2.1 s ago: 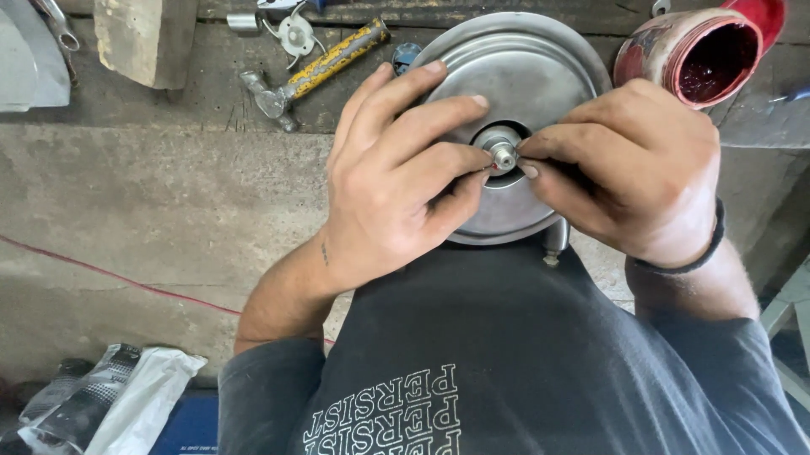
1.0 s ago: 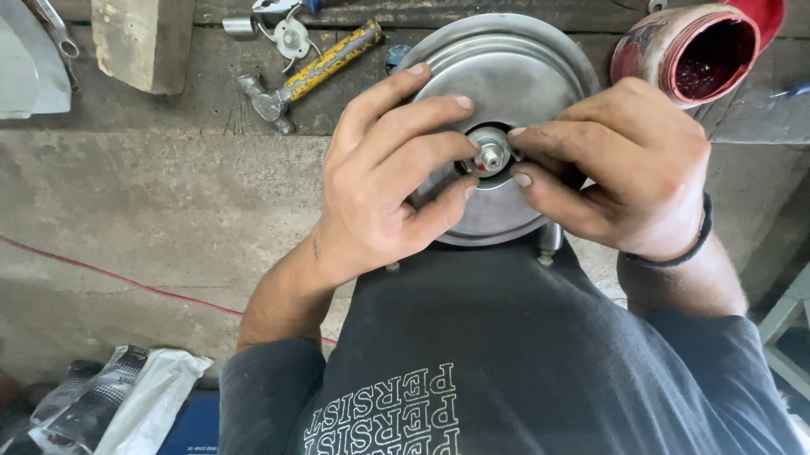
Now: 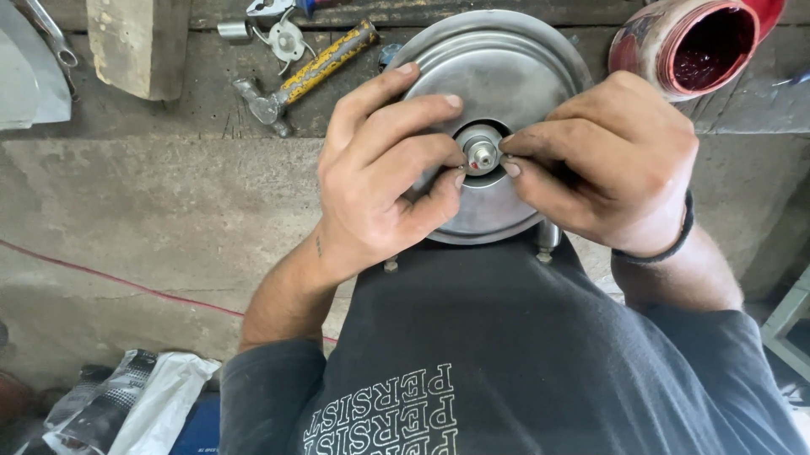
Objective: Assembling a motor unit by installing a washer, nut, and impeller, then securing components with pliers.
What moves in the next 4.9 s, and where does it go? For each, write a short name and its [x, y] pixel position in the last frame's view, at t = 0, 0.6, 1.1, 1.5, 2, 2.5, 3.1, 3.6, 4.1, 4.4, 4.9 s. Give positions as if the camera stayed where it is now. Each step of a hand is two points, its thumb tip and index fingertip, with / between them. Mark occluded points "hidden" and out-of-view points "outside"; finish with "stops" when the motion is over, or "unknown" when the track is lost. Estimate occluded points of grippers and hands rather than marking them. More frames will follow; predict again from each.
metal coil spring: hidden hidden hidden hidden hidden hidden hidden [493, 178] [486, 167] [483, 162] [482, 157]
left hand: [459, 160]/[459, 152] [463, 163]/[458, 157] [461, 158]/[457, 154] [460, 158]/[458, 154] [463, 166]/[460, 147] [458, 165]/[457, 153] [431, 166]/[455, 160] [430, 165]/[458, 159] [430, 166]/[458, 158] [437, 173]/[456, 148] [450, 178]/[460, 144]
right hand: [505, 150]/[514, 140] [505, 151]/[515, 140] [505, 154]/[513, 143] [505, 152]/[514, 142] [581, 155]/[587, 113] [580, 109]/[583, 92] [593, 86]/[613, 65] [481, 194]/[514, 150] [474, 191]/[499, 136] [472, 186]/[496, 125] [494, 207]/[516, 121]

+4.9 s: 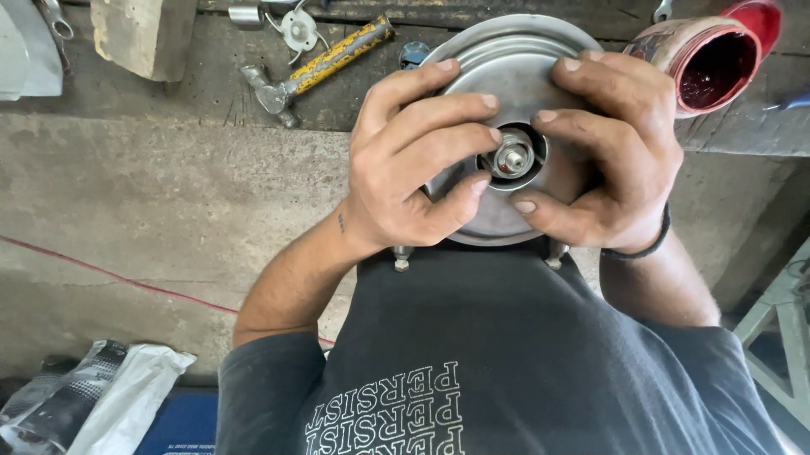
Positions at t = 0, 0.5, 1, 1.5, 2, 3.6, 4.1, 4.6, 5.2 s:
grey vaned impeller: [299, 30] [299, 30] [299, 30] [299, 28] [265, 83] [434, 260] [495, 233] [436, 285] [311, 260]
left hand: [485, 170]/[495, 137] [466, 154]/[485, 126] [279, 73]/[253, 21] [272, 23]/[264, 28] [246, 110]/[242, 102] [417, 274]/[391, 264] [500, 253]/[474, 243] [438, 309]/[413, 294] [333, 273]/[278, 275]
right hand: [522, 203]/[549, 118] [542, 186]/[556, 117] [563, 168]/[586, 115] [585, 205]/[610, 126] [564, 180]/[573, 133] [802, 239]/outside unknown

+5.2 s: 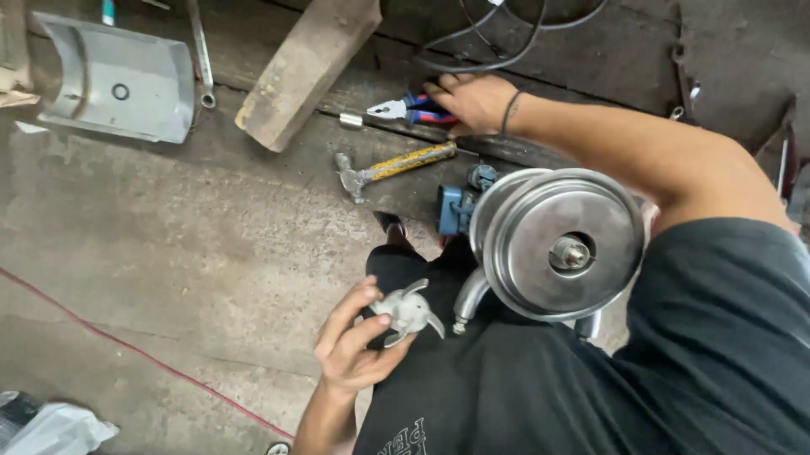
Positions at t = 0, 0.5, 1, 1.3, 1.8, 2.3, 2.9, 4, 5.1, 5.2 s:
grey vaned impeller: [406, 312] [476, 304] [551, 295] [550, 297] [563, 300] [576, 294] [571, 279] [579, 276] [586, 273] [585, 274]
red and blue handled pliers: [415, 110] [695, 144] [673, 304] [700, 306] [686, 310] [665, 301] [666, 292] [647, 291] stops
left hand: [414, 328]/[385, 319] [475, 326]/[456, 309] [535, 317]/[538, 291] [535, 320]/[537, 296] [549, 323]/[549, 299] [566, 317]/[556, 291] [562, 304]/[549, 276] [570, 304]/[568, 274] [576, 304]/[574, 265] [582, 299]/[590, 269]
right hand: [453, 136]/[427, 84] [675, 191]/[669, 159] [727, 284]/[718, 256] [750, 286]/[756, 251] [710, 271]/[754, 273] [747, 278]/[738, 269] [734, 278]/[719, 264] [711, 283]/[697, 257] [714, 283]/[705, 266] [716, 285]/[702, 267]

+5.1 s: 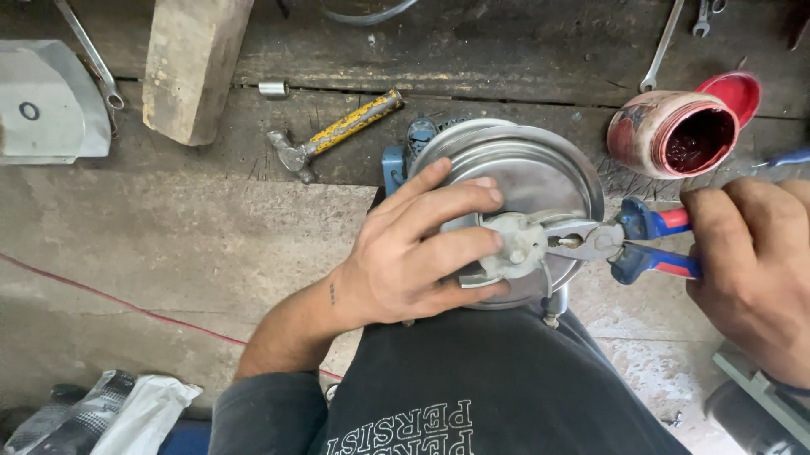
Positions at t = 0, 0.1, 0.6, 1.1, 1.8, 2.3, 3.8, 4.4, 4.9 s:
red and blue handled pliers: [626, 241] [626, 242] [620, 239] [626, 240] [623, 240] [637, 240] [619, 239] [630, 236] [679, 235]
left hand: [506, 285]/[494, 238] [514, 277]/[516, 240] [516, 271]/[508, 242] [486, 282]/[506, 251] [499, 288]/[505, 227] [484, 305]/[495, 236] [543, 278]/[532, 236] [543, 274]/[529, 238] [537, 270]/[540, 240]
right hand: [718, 210]/[704, 191] [722, 213]/[701, 191] [686, 210]/[695, 184] [711, 214]/[697, 182] [703, 218]/[690, 178] [709, 213]/[696, 184] [691, 197]/[691, 180] [720, 203]/[713, 160] [668, 232]/[684, 197]

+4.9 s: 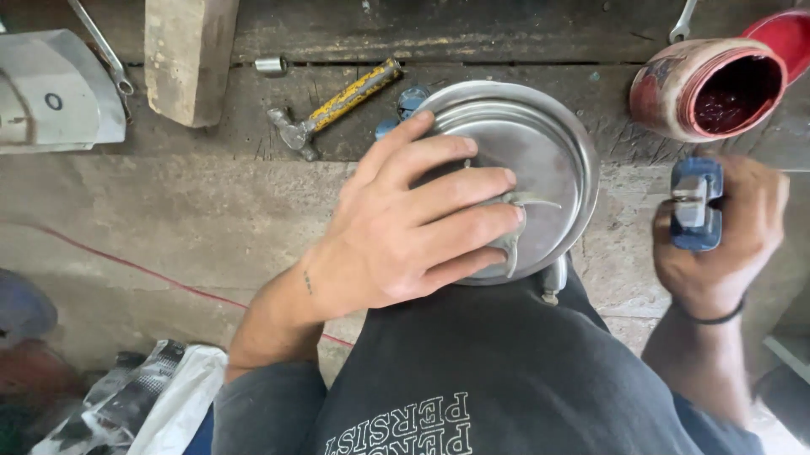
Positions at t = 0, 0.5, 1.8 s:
red and blue handled pliers: [695, 205] [584, 137] [544, 125]
left hand: [512, 246]/[513, 213] [534, 265]/[508, 186] unknown
right hand: [682, 201]/[702, 162] [569, 175]/[590, 165] [547, 157]/[568, 109]

